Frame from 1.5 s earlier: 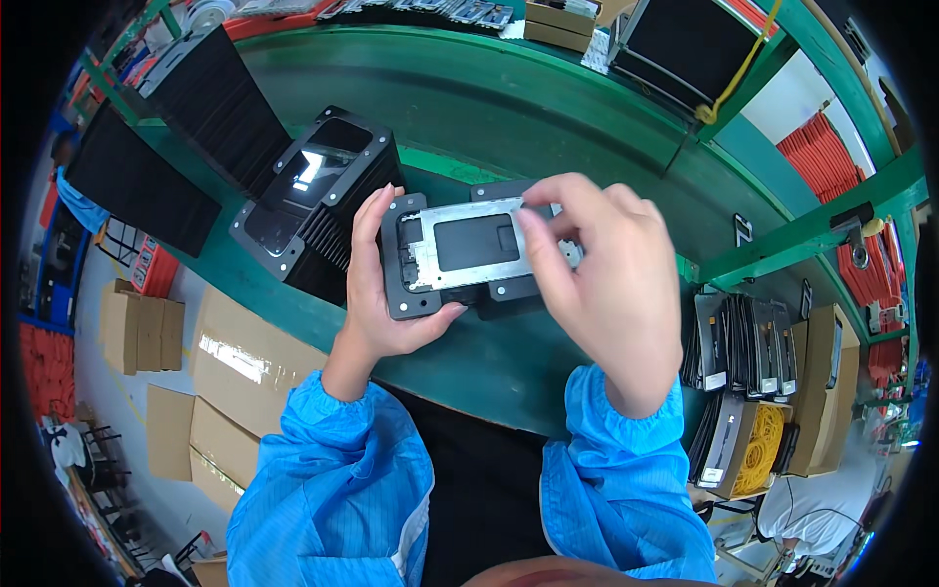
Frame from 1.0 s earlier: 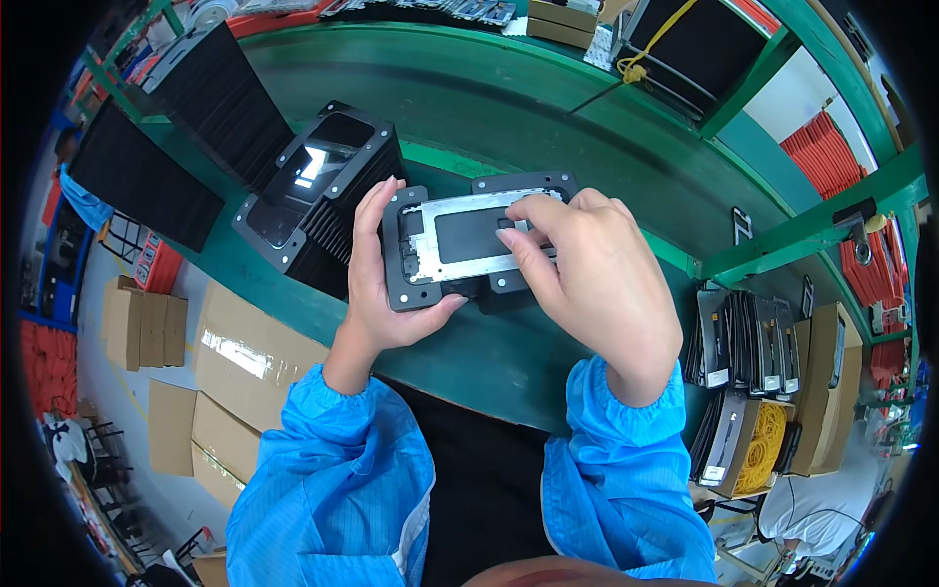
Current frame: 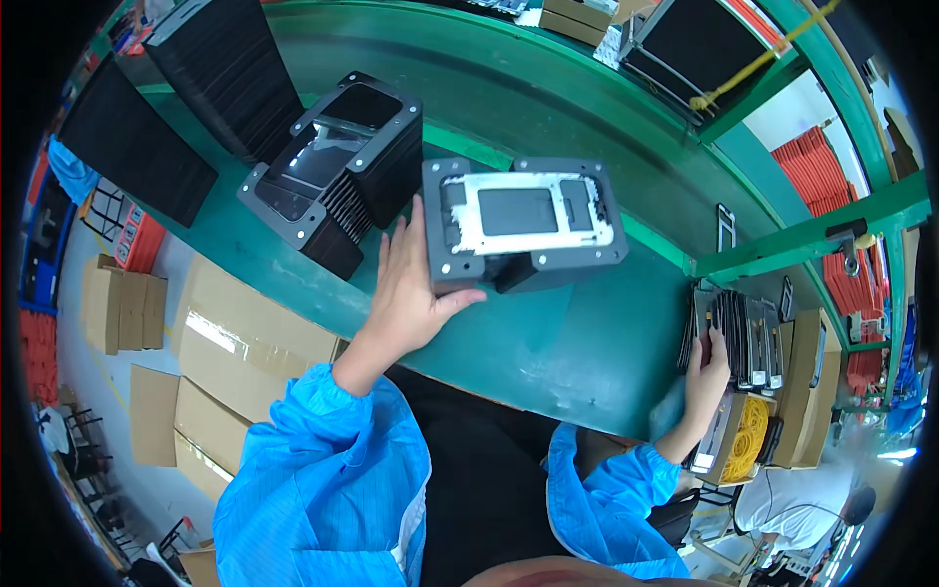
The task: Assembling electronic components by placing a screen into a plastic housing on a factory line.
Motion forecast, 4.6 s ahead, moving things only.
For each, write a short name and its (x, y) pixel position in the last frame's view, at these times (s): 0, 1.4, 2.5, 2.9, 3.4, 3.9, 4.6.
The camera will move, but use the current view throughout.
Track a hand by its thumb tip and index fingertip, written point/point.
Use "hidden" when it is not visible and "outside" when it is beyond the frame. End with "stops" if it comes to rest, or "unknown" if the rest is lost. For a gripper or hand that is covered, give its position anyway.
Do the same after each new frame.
phone screen panel: (706, 326) (643, 130) (571, 169) (566, 176) (556, 178) (554, 180) (538, 182)
left hand: (480, 294)/(418, 199) (522, 112)/(647, 110) (574, 210)/(587, 122) (569, 213)/(597, 128) (541, 212)/(571, 155) (545, 203)/(571, 146) (478, 215)/(482, 144)
right hand: (699, 336)/(710, 325) (661, 323)/(656, 229) (640, 174)/(631, 187) (617, 175)/(610, 196) (602, 181)/(603, 204) (602, 182)/(604, 212) (625, 170)/(634, 174)

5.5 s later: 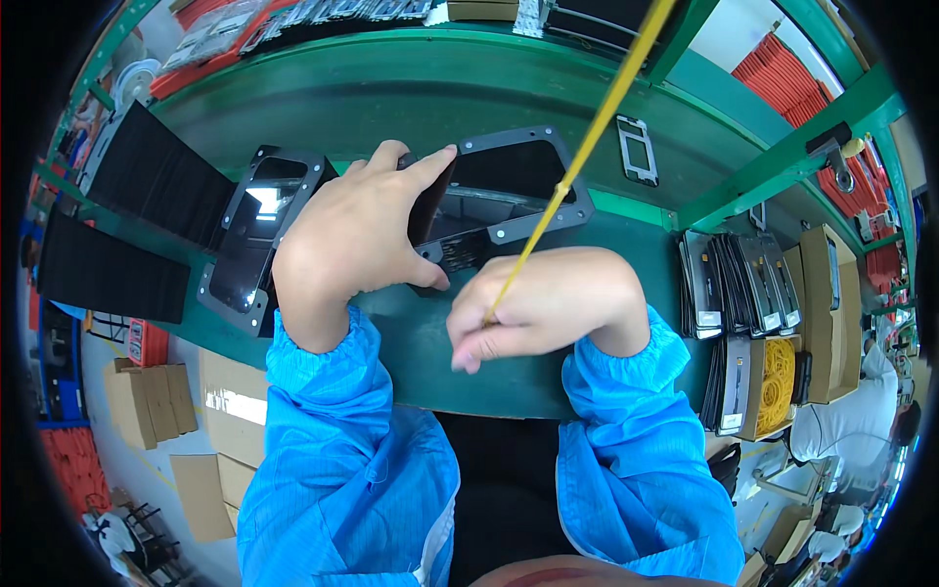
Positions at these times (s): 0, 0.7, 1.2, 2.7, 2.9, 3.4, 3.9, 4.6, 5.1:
silver phone mid-frame: (635, 150) (635, 150) (635, 150) (635, 150) (635, 150) (579, 130) (554, 137) (490, 190) (471, 202)
phone screen panel: (484, 191) (489, 185) (349, 170) (288, 139) stops
black plastic fixture tray: (487, 200) (491, 193) (359, 178) (291, 147) (283, 148) stops
metal pick on yellow elastic cord: (487, 317) (477, 298) (557, 269) (684, 146) (593, 80) stops
left hand: (420, 285)/(446, 154) (425, 265)/(442, 149) (348, 253)/(313, 149) (293, 226)/(220, 170) (250, 187)/(189, 128) (281, 86)/(308, 52) (310, 63)/(324, 43) (393, 131)/(388, 137) (437, 210)/(410, 151)
right hand: (465, 375)/(481, 372) (441, 328)/(466, 328) (502, 275)/(519, 304) (642, 155)/(643, 145) (673, 124)/(670, 111) (584, 136)/(586, 134) (569, 132)/(570, 129) (530, 177)/(550, 175) (511, 200)/(522, 196)

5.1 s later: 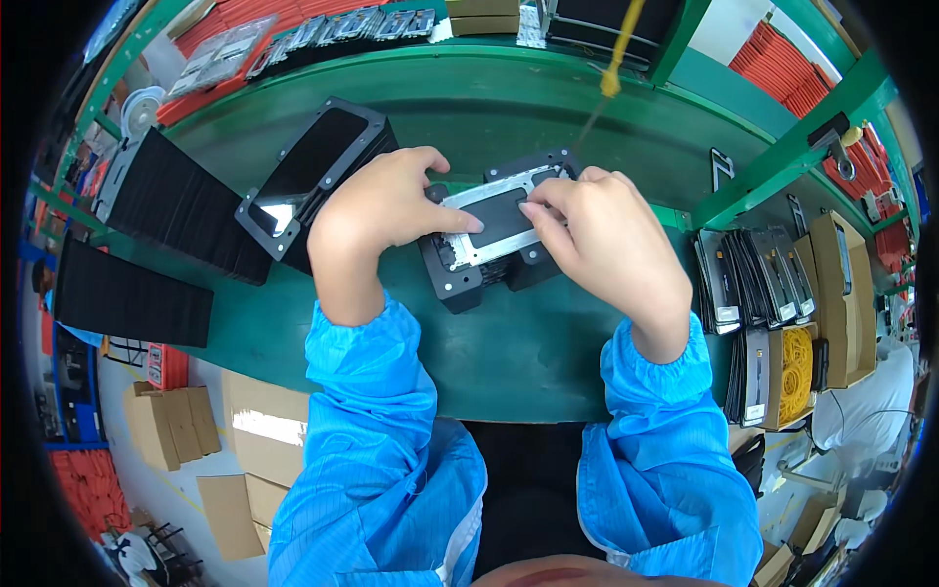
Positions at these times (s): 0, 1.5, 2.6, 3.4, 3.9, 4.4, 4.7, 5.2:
silver phone mid-frame: (502, 214) (560, 219) (560, 219) (560, 219) (560, 219) hidden hidden hidden
phone screen panel: hidden (809, 262) (589, 120) (507, 168) (531, 182) (521, 193) stops
left hand: (468, 223)/(435, 166) (512, 196)/(503, 113) (438, 128)/(605, 136) (493, 215)/(464, 142) (522, 224)/(487, 148) (517, 239)/(495, 155) (516, 246)/(491, 162) (509, 248)/(489, 168)
right hand: (540, 211)/(549, 206) (798, 274)/(807, 272) (620, 333)/(617, 150) (618, 191)/(619, 158) (604, 193)/(607, 168) (577, 187)/(585, 192) (570, 192)/(579, 195) (570, 195)/(583, 200)

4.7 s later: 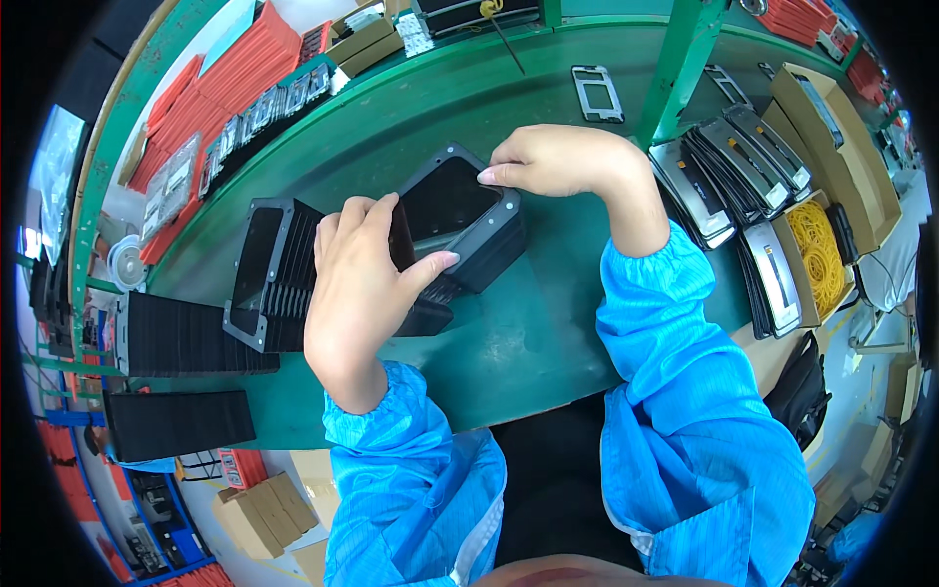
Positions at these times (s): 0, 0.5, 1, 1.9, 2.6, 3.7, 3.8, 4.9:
silver phone mid-frame: (597, 94) (597, 94) (597, 94) (597, 94) (597, 94) (597, 94) (597, 94) (510, 114)
phone screen panel: (436, 208) (435, 210) (434, 212) (428, 231) (418, 238) (242, 283) (247, 277) (245, 267)
black plastic fixture tray: (440, 222) (440, 222) (440, 222) (440, 222) (440, 222) (251, 285) (254, 280) (248, 272)
metal pick on yellow elastic cord: (490, 9) (490, 9) (490, 9) (490, 9) (464, 311) (502, 178) (505, 175) (483, 60)
left hand: (443, 261)/(389, 197) (438, 265)/(389, 202) (431, 255)/(389, 189) (379, 303)/(355, 251) (404, 324)/(363, 221) (271, 343)/(221, 309) (273, 338)/(223, 303) (415, 337)/(388, 230)
right hand: (481, 183)/(501, 178) (481, 186)/(505, 181) (482, 185)/(512, 185) (463, 128)/(467, 117) (468, 353)/(480, 347) (488, 220)/(492, 236) (486, 216)/(493, 232) (522, 107)/(519, 94)

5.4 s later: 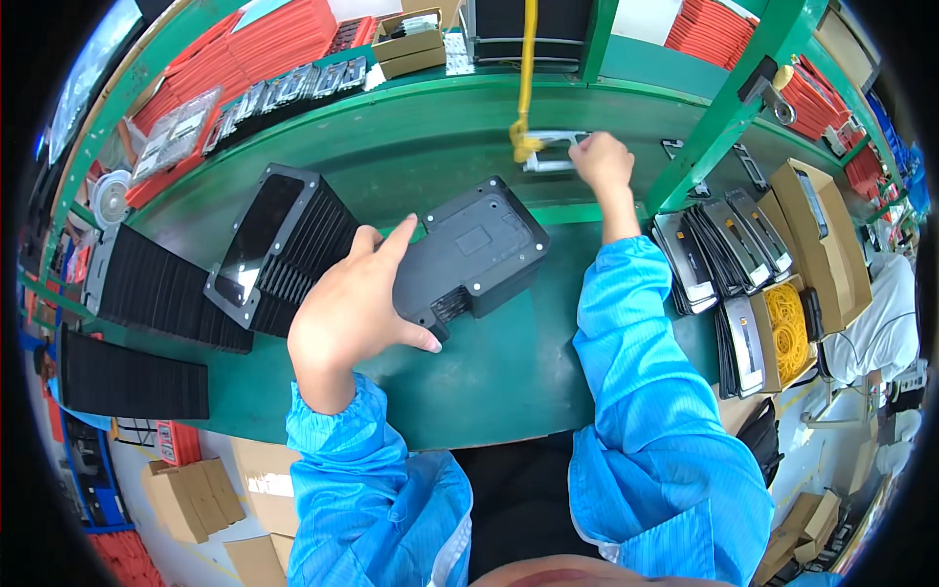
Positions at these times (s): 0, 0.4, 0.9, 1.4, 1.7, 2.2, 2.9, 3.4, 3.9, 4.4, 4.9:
silver phone mid-frame: (558, 151) (440, 253) (442, 255) (426, 269) (426, 269) (426, 269) (461, 250) (478, 254) stops
phone screen panel: hidden hidden hidden hidden hidden hidden hidden (705, 286) (687, 254) (540, 285) (389, 215)
left hand: (420, 346)/(408, 222) (364, 291)/(340, 208) (406, 271)/(379, 214) (445, 332)/(396, 325) (534, 475)/(459, 549) (426, 274)/(431, 251) (432, 246)/(449, 231) (396, 230)/(434, 188) (461, 265)/(502, 224) (569, 412)/(597, 277) (267, 287)/(441, 221)
right hand: (572, 153)/(582, 152) (480, 227)/(496, 222) (475, 250)/(495, 250) (534, 213)/(533, 202) (572, 179)/(569, 171) (557, 186)/(552, 173) (483, 242)/(479, 235) (641, 246)/(648, 234) (684, 286)/(686, 267) (595, 397)/(577, 407) (484, 363)/(442, 317)

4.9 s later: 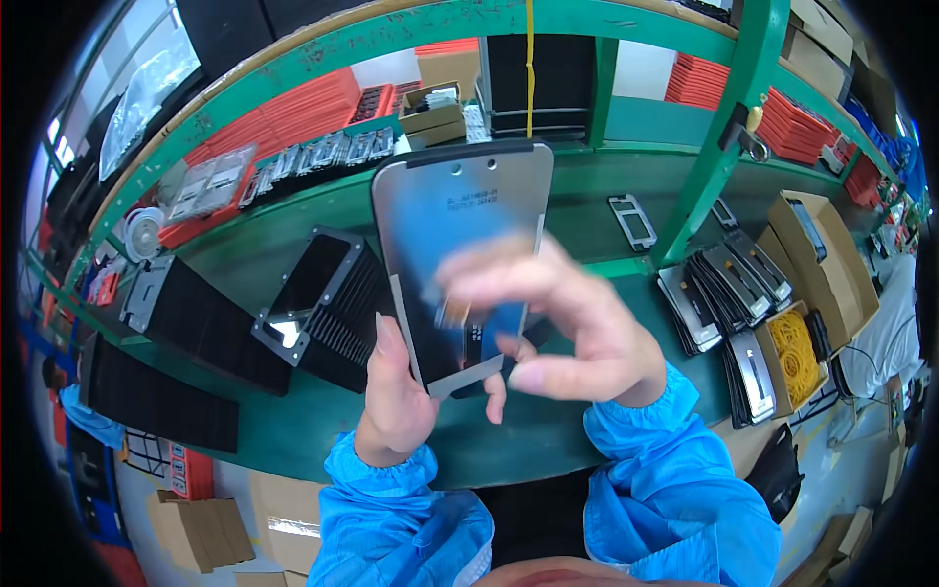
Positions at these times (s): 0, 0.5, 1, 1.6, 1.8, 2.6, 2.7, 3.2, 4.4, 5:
phone screen panel: (458, 257) (477, 266) (507, 280) (498, 289) (496, 289) (489, 294) (492, 299) (485, 305) (488, 300) (478, 301)
metal pick on yellow elastic cord: (565, 178) (565, 178) (565, 178) (565, 178) (565, 178) (565, 178) (565, 178) (565, 178) (516, 395) (499, 356)
left hand: (348, 312)/(476, 273) (461, 305)/(432, 241) (488, 317)/(466, 252) (484, 330)/(459, 267) (481, 331)/(454, 273) (460, 326)/(443, 268) (436, 337)/(419, 285) (424, 356)/(405, 318) (451, 383)/(453, 279) (448, 377)/(446, 284)
right hand: (512, 368)/(482, 333) (559, 249)/(553, 228) (537, 257)/(548, 251) (517, 272)/(547, 283) (515, 275)/(546, 286) (520, 275)/(553, 287) (517, 276)/(551, 286) (522, 260)/(547, 264) (525, 416)/(526, 409) (507, 395)/(514, 393)

